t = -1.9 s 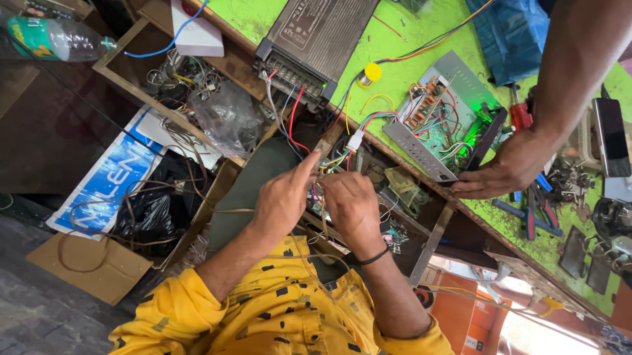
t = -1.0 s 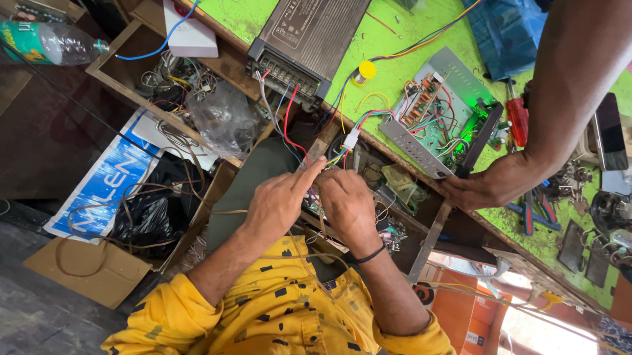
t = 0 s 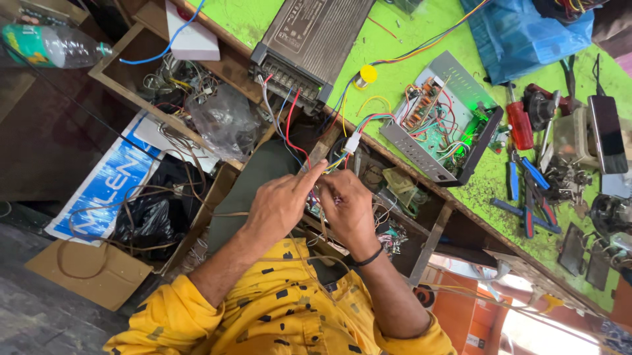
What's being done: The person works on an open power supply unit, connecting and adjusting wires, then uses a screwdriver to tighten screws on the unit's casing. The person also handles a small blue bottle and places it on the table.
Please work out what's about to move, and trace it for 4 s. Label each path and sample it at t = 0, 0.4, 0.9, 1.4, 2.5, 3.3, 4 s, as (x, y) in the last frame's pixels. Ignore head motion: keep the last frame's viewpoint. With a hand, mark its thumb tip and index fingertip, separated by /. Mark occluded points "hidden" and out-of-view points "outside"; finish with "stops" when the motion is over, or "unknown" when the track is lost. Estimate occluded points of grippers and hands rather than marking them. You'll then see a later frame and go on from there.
long brown cable: (322, 215) (322, 217) (321, 219) (323, 221) (293, 219) (280, 224) (276, 219)
multicoloured wire harness with white connector: (352, 143) (349, 142) (344, 143) (345, 142) (307, 132) (326, 138) (329, 142)
left hand: (303, 191)/(320, 158) (310, 184)/(313, 171) (312, 180)/(316, 171) (306, 181)/(310, 173) (264, 174)/(265, 172) (288, 183)/(288, 188) (259, 200)/(260, 194)
right hand: (322, 187)/(322, 180) (319, 184)/(321, 177) (314, 179)/(322, 171) (324, 196)/(320, 177) (481, 270)/(508, 271) (293, 174)/(276, 182) (301, 215)/(313, 202)

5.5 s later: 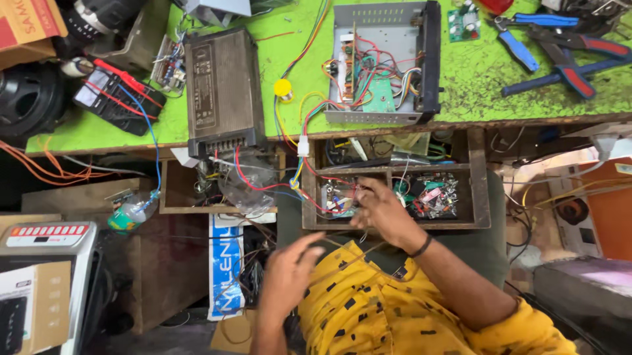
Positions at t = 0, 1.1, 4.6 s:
long brown cable: (336, 244) (323, 273) hidden
multicoloured wire harness with white connector: (303, 148) (301, 144) (349, 154)
red and blue power leads: (257, 189) (263, 194) (286, 192)
left hand: (320, 246)/(316, 227) (320, 243)/(309, 252) unknown
right hand: (361, 195)/(357, 184) (310, 209)/(309, 219) (393, 258)/(386, 261)

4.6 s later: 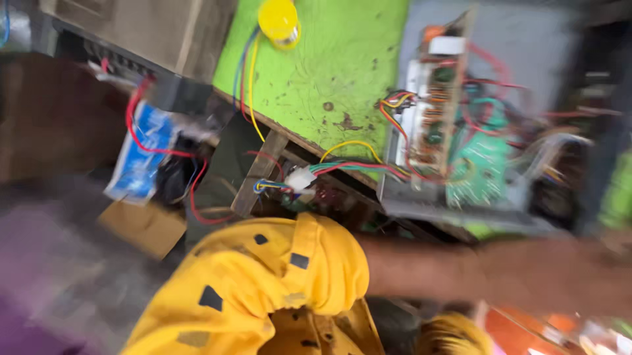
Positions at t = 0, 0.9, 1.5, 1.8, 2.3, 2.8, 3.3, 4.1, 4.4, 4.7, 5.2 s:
open grey metal casing with circuit boards: (494, 113) (494, 113) (494, 113) (494, 113) (494, 113) (494, 113) (494, 113) (494, 113) (504, 84) (500, 88) (501, 130)
small blue bottle: hidden outside (326, 346) (308, 331) (317, 314) (310, 339) (318, 344) outside outside (630, 249) outside
multicoloured wire harness with white connector: (299, 179) (299, 179) (299, 179) (299, 179) (299, 179) (299, 179) (299, 179) (299, 179) (299, 179) (302, 179) (318, 214)
right hand: (304, 252)/(296, 250) outside outside/(352, 339) (321, 352)/(334, 343) (327, 335)/(336, 312) (353, 341)/(358, 319) (367, 335)/(365, 320) (403, 347)/(442, 315) (597, 267)/(609, 248) (577, 232)/(614, 215) (593, 233)/outside

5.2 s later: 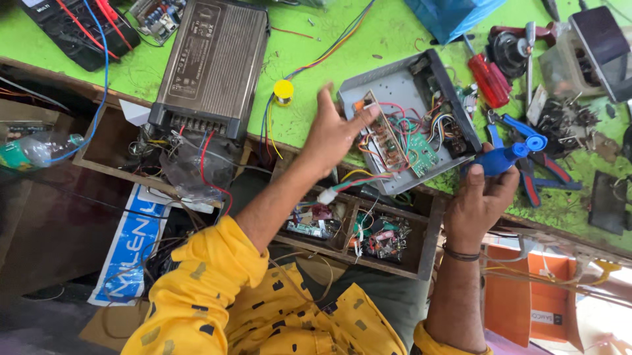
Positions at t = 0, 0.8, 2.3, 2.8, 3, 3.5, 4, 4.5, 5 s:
open grey metal casing with circuit boards: (409, 123) (388, 134) (384, 132) (393, 132) (397, 135) (399, 131) stops
small blue bottle: (497, 161) (415, 5) hidden hidden hidden hidden (400, 13) stops
multicoloured wire harness with white connector: (327, 196) (327, 215) (337, 215) stops
left hand: (376, 106)/(338, 71) (357, 142)/(323, 115) (292, 226)/(293, 205) (379, 178)/(374, 176) (382, 176)/(381, 173) (403, 161)/(403, 155) (396, 149)/(400, 149) (400, 147)/(405, 145) (401, 148)/(408, 143)
right hand: (479, 165)/(495, 154) (392, 16)/outside (382, 25)/(395, 17) (444, 187)/(448, 182) (440, 183)/(438, 176) (417, 195)/(398, 188) (405, 186)/(391, 176) (408, 188)/(398, 176) (412, 189)/(398, 174)

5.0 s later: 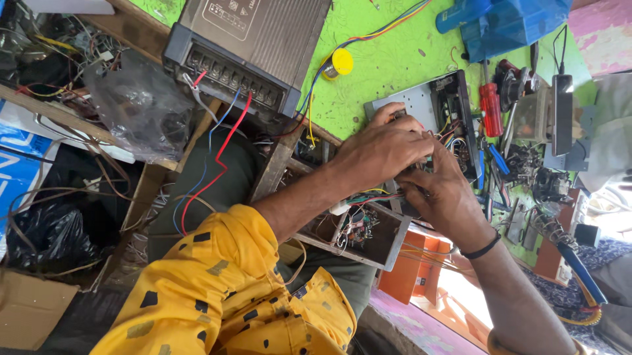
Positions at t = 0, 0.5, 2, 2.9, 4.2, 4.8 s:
left hand: (417, 154)/(424, 151) (418, 153)/(424, 152) (418, 157)/(421, 158) (412, 159)/(420, 149) (348, 198)/(359, 176) (349, 200)/(362, 176)
right hand: (408, 193)/(400, 176) (404, 193)/(401, 176) (405, 194)/(403, 179) (402, 195)/(400, 179) (380, 194)/(377, 185) (397, 195)/(402, 183)

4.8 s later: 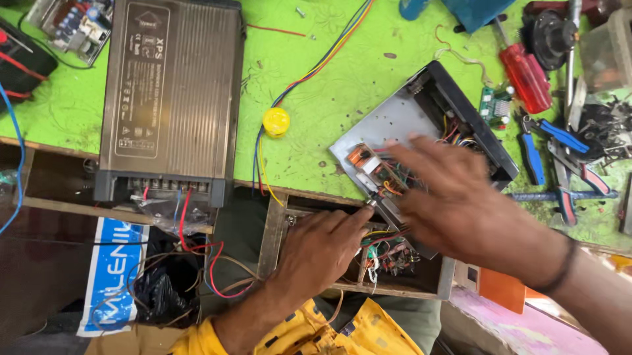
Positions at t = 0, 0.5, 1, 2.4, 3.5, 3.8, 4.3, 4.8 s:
left hand: (359, 236)/(366, 208) (367, 170)/(381, 146) (367, 177)/(383, 145) (357, 175)/(364, 132) (375, 165)/(382, 131) (376, 163)/(384, 127) stops
right hand: (410, 222)/(412, 208) (448, 220)/(444, 207) (438, 220)/(436, 204) (389, 227)/(382, 213) (443, 217)/(433, 203) (424, 227)/(408, 218) (413, 221)/(400, 209) (412, 220)/(402, 207)

